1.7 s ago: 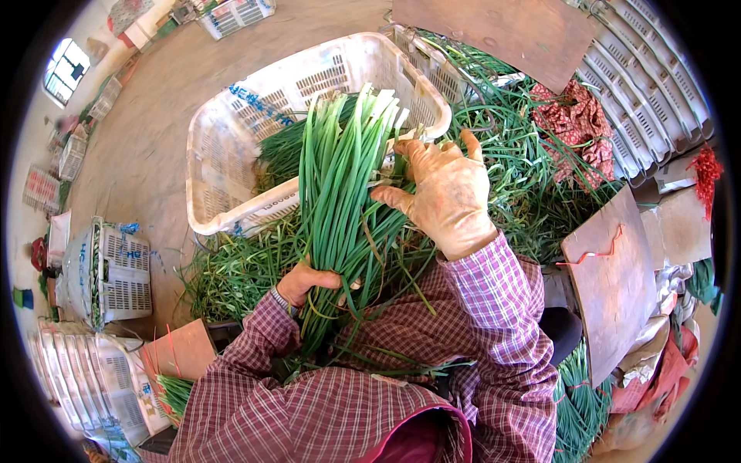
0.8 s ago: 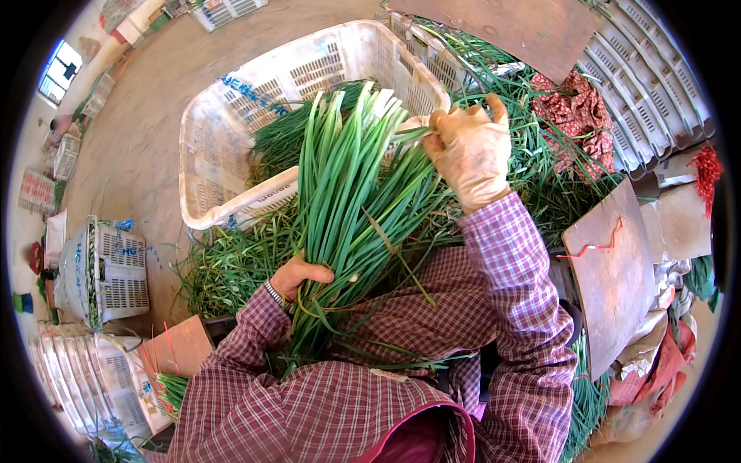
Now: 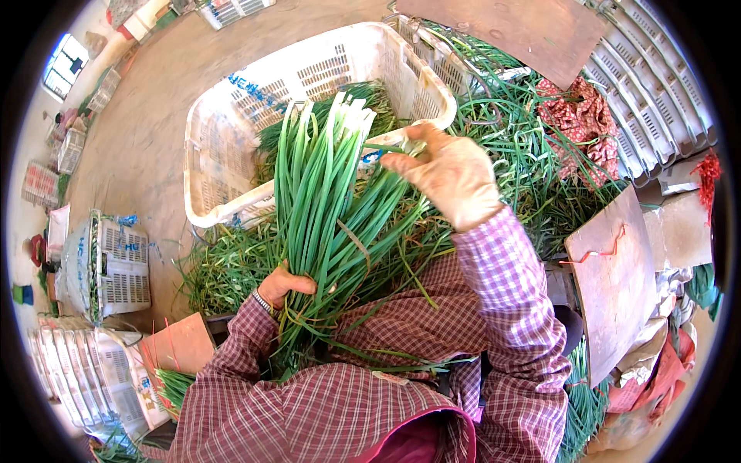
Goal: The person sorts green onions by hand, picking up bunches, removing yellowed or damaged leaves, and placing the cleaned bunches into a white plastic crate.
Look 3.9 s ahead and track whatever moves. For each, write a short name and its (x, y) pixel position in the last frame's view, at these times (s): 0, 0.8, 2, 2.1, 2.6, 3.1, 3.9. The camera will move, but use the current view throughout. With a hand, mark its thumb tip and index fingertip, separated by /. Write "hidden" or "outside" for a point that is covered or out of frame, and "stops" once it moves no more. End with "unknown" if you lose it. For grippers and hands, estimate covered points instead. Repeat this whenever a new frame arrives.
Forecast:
bunch of green onions: (321, 203) (326, 209) (327, 210) (327, 211) (327, 211) (330, 218) (319, 218)
left hand: (312, 288)/(325, 259) (311, 300)/(331, 267) (320, 292)/(335, 269) (319, 295)/(336, 267) (323, 291)/(337, 270) (320, 300)/(332, 264) (306, 261)/(331, 256)
right hand: (389, 159)/(416, 146) (387, 171)/(407, 147) (365, 193)/(378, 166) (368, 187)/(378, 163) (359, 187)/(371, 166) (490, 106)/(489, 103) (437, 174)/(421, 167)

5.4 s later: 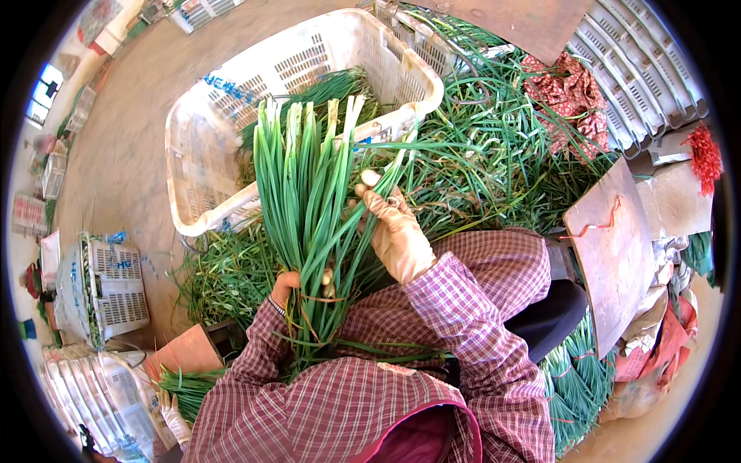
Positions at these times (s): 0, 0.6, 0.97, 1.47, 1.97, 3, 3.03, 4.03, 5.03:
bunch of green onions: (306, 208) (305, 208) (289, 202) (305, 201) (304, 199) (297, 187) (296, 187) (306, 183) (316, 192)
bunch of green onions: hidden hidden hidden hidden hidden (381, 171) (371, 182) (418, 147) (442, 176)
left hand: (302, 283)/(326, 274) (302, 285)/(329, 276) (296, 286)/(321, 268) (300, 295)/(323, 289) (307, 296)/(331, 268) (305, 283)/(333, 266) (303, 282)/(332, 266) (303, 281)/(330, 274) (317, 284)/(342, 275)
right hand: (369, 194)/(367, 176) (453, 131)/(441, 131) (473, 191)/(476, 179) (409, 156)/(402, 149) (487, 131)/(479, 121) (367, 182)/(368, 171) (359, 200)/(361, 191) (381, 132)/(389, 122) (409, 111)/(406, 101)

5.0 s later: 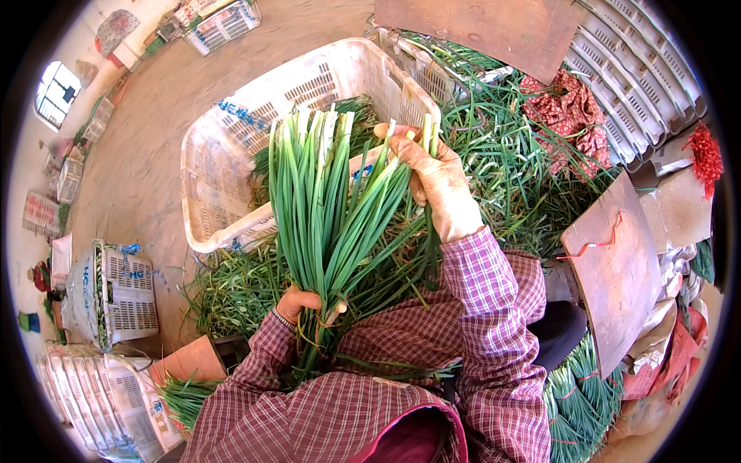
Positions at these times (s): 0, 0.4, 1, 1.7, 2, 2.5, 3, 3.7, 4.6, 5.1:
bunch of green onions: (317, 218) (303, 217) (311, 210) (320, 216) (312, 205) (287, 192) (314, 199) (324, 202) (315, 198) (303, 200)
bunch of green onions: (430, 203) (392, 228) (410, 210) (405, 226) (415, 216) (478, 209) (395, 209) (403, 216) (414, 214) (429, 238)
left hand: (316, 303)/(340, 295) (318, 293)/(345, 252) (329, 293)/(350, 243) (315, 288)/(353, 244) (321, 262)/(345, 236) (286, 246)/(310, 223) (310, 259)/(338, 231) (322, 261)/(352, 230) (324, 260)/(341, 224) (305, 262)/(330, 220)
right hand: (397, 142)/(396, 132) (446, 130)/(427, 136) (378, 138)/(374, 126) (365, 168)/(362, 157) (409, 141)/(402, 134) (520, 121)/(519, 103) (362, 182)/(369, 168) (357, 152)/(368, 150) (380, 185)/(378, 161) (384, 215)/(385, 204)

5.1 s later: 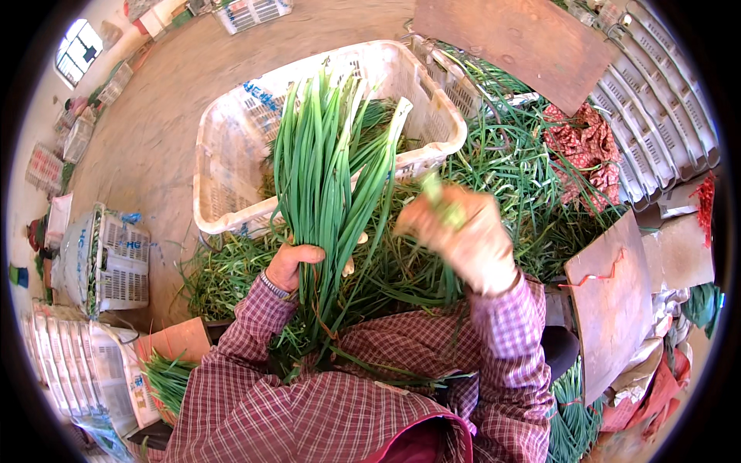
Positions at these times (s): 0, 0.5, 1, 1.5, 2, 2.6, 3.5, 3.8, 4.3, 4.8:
bunch of green onions: (324, 194) (351, 212) (353, 214) (342, 195) (348, 189) (306, 186) (324, 178) (317, 168) (364, 190) (344, 185)
bunch of green onions: (449, 249) (432, 223) (447, 208) (503, 236) (429, 220) (507, 194) (429, 205) (411, 263) (441, 200) (477, 214)
left hand: (319, 256)/(348, 218) (334, 255)/(366, 227) (339, 223)/(367, 218) (328, 229)/(359, 212) (329, 243)/(365, 222) (309, 233)/(329, 206) (332, 237)/(341, 201) (327, 231)/(337, 205) (364, 251)/(374, 207) (351, 233)/(364, 207)
right hand: (410, 220)/(410, 210) (420, 149)/(424, 141) (511, 133)/(506, 121) (619, 144)/(595, 141) (424, 113)/(420, 107) (622, 147)/(606, 131) (388, 143)/(399, 129) (378, 238)/(373, 219) (423, 118)/(425, 106) (523, 131)/(509, 115)

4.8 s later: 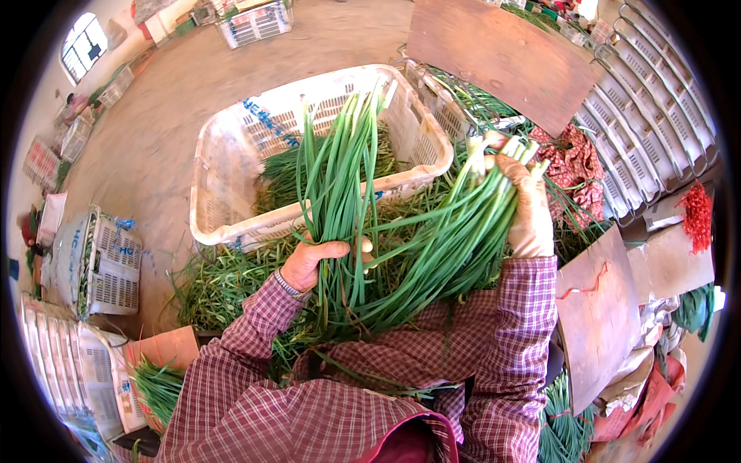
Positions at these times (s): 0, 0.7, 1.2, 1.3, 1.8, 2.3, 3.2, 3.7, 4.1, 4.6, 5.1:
bunch of green onions: (339, 203) (368, 176) (356, 151) (347, 147) (348, 151) (363, 158) (341, 171) (348, 187) (358, 158) (365, 153) (310, 167)
bunch of green onions: (461, 231) (424, 240) (430, 240) (440, 242) (431, 246) (414, 246) (461, 234) (457, 235) (434, 240) (430, 249) (483, 247)
left hand: (344, 248)/(357, 224) (386, 213)/(389, 187) (369, 171)/(377, 162) (357, 167)/(365, 158) (372, 187)/(370, 155) (384, 206)/(382, 164) (353, 212)/(359, 197) (359, 232)/(370, 197) (377, 194)/(387, 168) (378, 187)/(384, 163) (327, 194)/(335, 171)
right hand: (504, 156)/(492, 141) (411, 166)/(418, 144) (420, 177)/(424, 162) (435, 177)/(439, 164) (412, 181)/(414, 163) (396, 173)/(399, 166) (488, 153)/(477, 148) (474, 141)/(465, 140) (429, 164)/(431, 154) (414, 188)/(413, 176) (548, 164)/(546, 159)

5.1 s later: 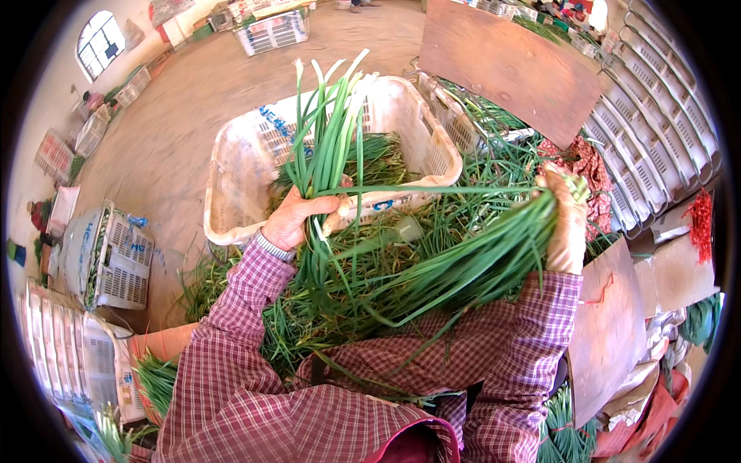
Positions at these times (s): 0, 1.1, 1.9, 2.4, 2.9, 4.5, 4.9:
bunch of green onions: (321, 174) (366, 203) (372, 212) (322, 202) (352, 215) (326, 204) (306, 200)
bunch of green onions: (486, 255) (442, 248) (439, 252) (461, 252) (432, 252) (437, 253) (455, 252)
left hand: (336, 200)/(344, 178) (377, 221)/(382, 200) (383, 227)/(391, 202) (327, 217)/(334, 211) (359, 231)/(368, 208) (344, 227)/(342, 204) (328, 221)/(329, 204)
right hand: (550, 173)/(548, 168) (448, 171)/(449, 152) (426, 175)/(428, 170) (470, 174)/(472, 168) (431, 179)/(436, 168) (420, 175)/(421, 162) (483, 167)/(482, 158)

